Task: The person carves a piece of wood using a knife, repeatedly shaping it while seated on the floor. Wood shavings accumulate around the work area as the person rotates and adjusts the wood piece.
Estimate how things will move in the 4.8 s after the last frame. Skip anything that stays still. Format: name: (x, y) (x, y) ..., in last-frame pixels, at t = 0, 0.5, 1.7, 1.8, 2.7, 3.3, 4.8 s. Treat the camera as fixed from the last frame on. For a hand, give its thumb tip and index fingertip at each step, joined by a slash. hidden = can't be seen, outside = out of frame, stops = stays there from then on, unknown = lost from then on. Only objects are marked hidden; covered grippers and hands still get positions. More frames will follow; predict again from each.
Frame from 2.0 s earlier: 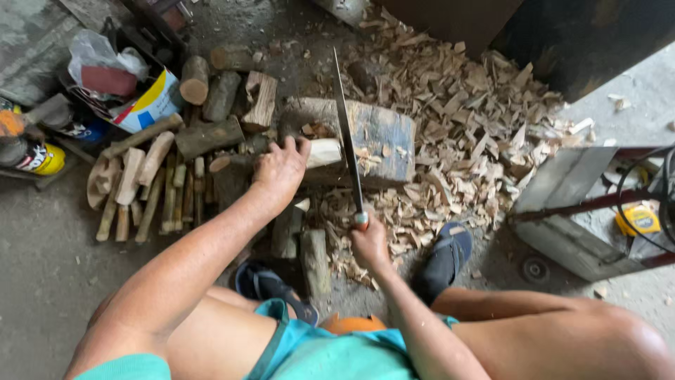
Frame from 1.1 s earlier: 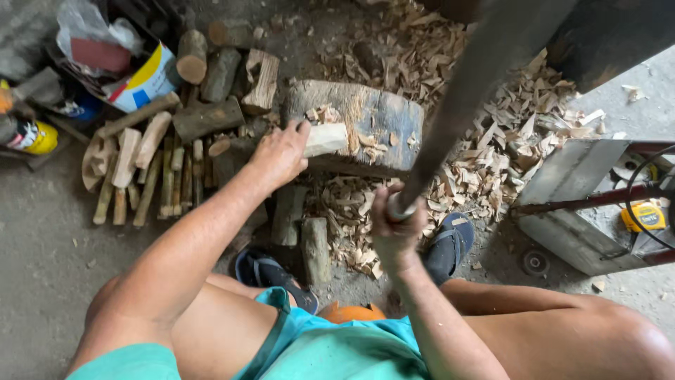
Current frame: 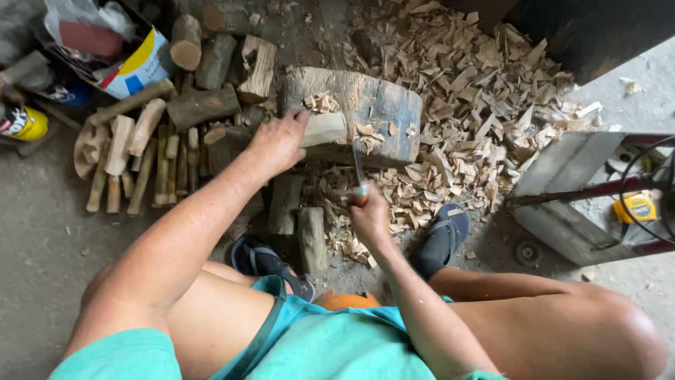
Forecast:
machete with orange-brown handle: (352, 137) (446, 111) (461, 109) (357, 115) (357, 102) (343, 115) (407, 97)
left hand: (299, 155)/(302, 114) (299, 156)/(301, 123) (299, 149)/(302, 115) (294, 137)/(305, 114) (297, 150)/(300, 116) stops
right hand: (354, 200)/(358, 193) (375, 191)/(373, 192) (380, 186)/(387, 188) (357, 203)/(358, 191) (355, 207)/(358, 197) (357, 203)/(358, 198) (400, 197)/(386, 204)

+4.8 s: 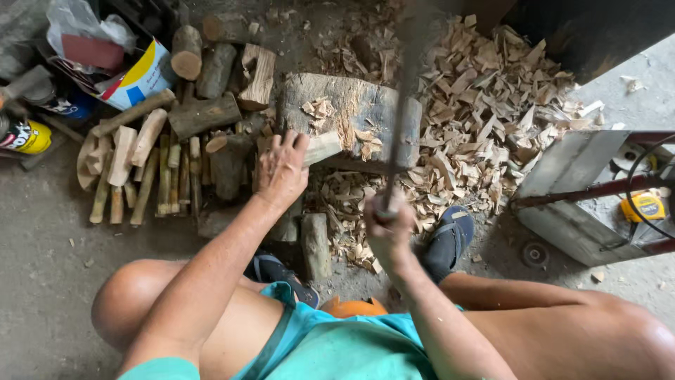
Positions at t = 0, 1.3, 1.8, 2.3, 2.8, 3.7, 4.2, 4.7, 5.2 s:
machete with orange-brown handle: (402, 116) (378, 110) (408, 108) (431, 116) (437, 118) (341, 140) (356, 112) (349, 107) (344, 136)
left hand: (301, 169)/(303, 144) (303, 167)/(310, 140) (299, 162)/(311, 137) (292, 159)/(307, 141) (290, 158)/(307, 145) (309, 179)/(307, 148) (291, 153)/(313, 132) (289, 155)/(309, 131) (310, 173)/(308, 135)
right hand: (400, 211)/(387, 218) (373, 196)/(381, 206) (378, 197)/(386, 205) (381, 197)/(388, 200) (378, 198)/(386, 202) (359, 219)/(359, 211) (365, 208)/(369, 205) (360, 205)/(364, 207) (359, 217)/(358, 211)

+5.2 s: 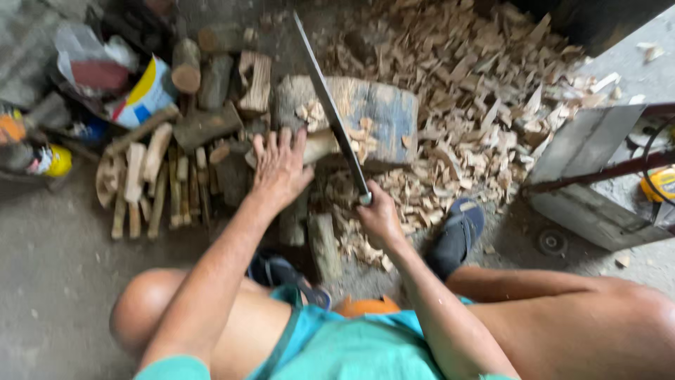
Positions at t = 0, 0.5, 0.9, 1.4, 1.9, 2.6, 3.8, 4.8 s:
machete with orange-brown handle: (337, 127) (336, 102) (334, 117) (333, 119) (325, 111) (334, 116) (395, 103) (379, 107)
pale curved carved wood piece: (306, 149) (299, 153) (294, 152) (290, 149) (284, 148) (287, 153) stops
left hand: (307, 168)/(299, 130) (298, 160)/(290, 138) (290, 167)/(288, 152) (287, 159)/(292, 128) (291, 146)/(293, 130) (291, 153)/(295, 124) (288, 160)/(294, 142) (292, 159)/(293, 135)
right hand: (360, 208)/(359, 201) (359, 201)/(364, 199) (356, 201)/(363, 201) (357, 200)/(359, 197) (351, 200)/(349, 191) (357, 200)/(355, 188) (366, 185)/(374, 189) (367, 191)/(373, 194)

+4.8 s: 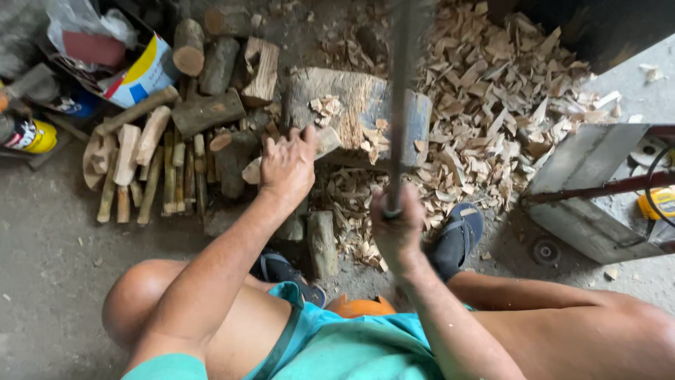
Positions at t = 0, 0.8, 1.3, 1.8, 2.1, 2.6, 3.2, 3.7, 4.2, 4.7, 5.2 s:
machete with orange-brown handle: (400, 111) (350, 137) (348, 118) (338, 125) (366, 99) (362, 101) (370, 93) (408, 127) (363, 146) (373, 158) (397, 156)
pale curved carved wood piece: (295, 154) (327, 170) (307, 156) (302, 154) (303, 152) (299, 154) (302, 156) (312, 150) (311, 166) (318, 164) (283, 202)
left hand: (301, 156)/(304, 130) (346, 178)/(332, 152) (304, 157)/(307, 136) (307, 149)/(310, 132) (305, 156)/(312, 132) (302, 158)/(309, 135) (301, 161)/(314, 133) (328, 153)/(310, 132) (334, 169)/(311, 144) (341, 186)/(314, 143) (241, 190)/(301, 152)
right hand: (379, 196)/(385, 199) (361, 214)/(365, 205) (369, 208)/(371, 206) (362, 203)/(367, 196) (375, 192)/(380, 200) (388, 181)/(385, 202) (380, 191)/(385, 201) (395, 200)/(398, 192) (375, 214)/(379, 208) (366, 224)/(377, 219) (385, 220)/(392, 216)

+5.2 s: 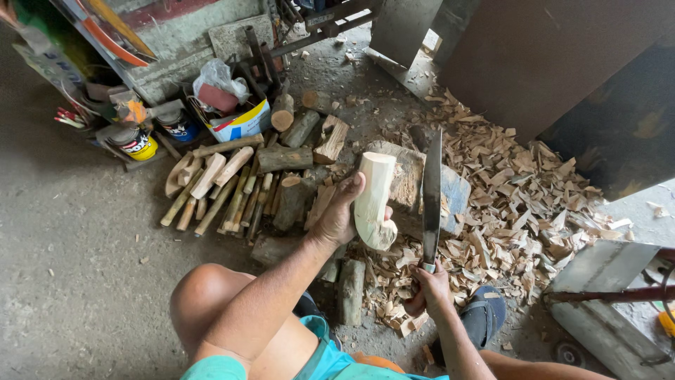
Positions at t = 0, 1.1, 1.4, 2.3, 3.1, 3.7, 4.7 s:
machete with orange-brown handle: (431, 216) (439, 210) (437, 188) (392, 150) (423, 152) (423, 154) (401, 129)
pale curved carved wood piece: (372, 201) (383, 211) (380, 216) (388, 226) (377, 189) (383, 177) (384, 174)
left hand: (357, 180)/(387, 174) (378, 182)/(391, 192) (382, 191)/(393, 202) (386, 198)/(398, 210) (372, 181)/(388, 185) (373, 201)/(371, 162) (390, 187)/(377, 164)
right hand: (413, 270)/(419, 267) (413, 269)/(419, 266) (419, 260)/(422, 262) (410, 249)/(412, 237) (408, 240)/(414, 235) (402, 235)/(411, 230) (416, 219)/(426, 225)

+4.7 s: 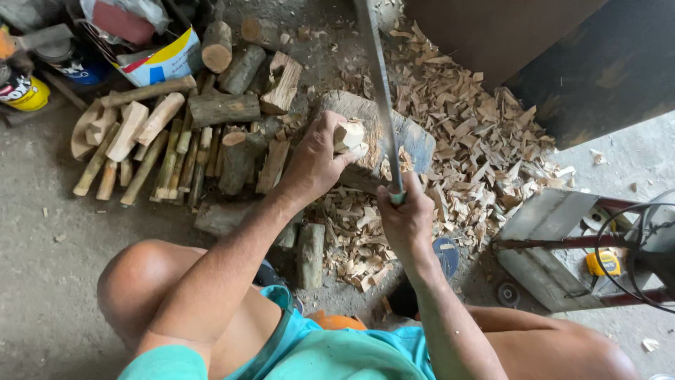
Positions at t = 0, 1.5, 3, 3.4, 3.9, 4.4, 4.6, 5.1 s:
machete with orange-brown handle: (384, 106) (395, 116) (369, 140) stops
pale curved carved wood piece: (349, 138) (347, 142) (370, 141) (435, 184) (437, 213) (397, 222) (360, 250) (360, 251)
left hand: (355, 153)/(340, 126) (353, 156)/(336, 130) (328, 141)/(345, 138) (367, 185)/(387, 190) (376, 188)/(385, 197) (321, 144)/(333, 154) (292, 156)/(299, 160) (369, 212)/(364, 206)
right hand: (385, 189)/(395, 195) (395, 189)/(405, 194) (358, 181)/(390, 138) (436, 205)/(414, 172) (477, 202)/(425, 199) (422, 227)/(397, 191) (368, 240)/(358, 224) (337, 248)/(336, 242)

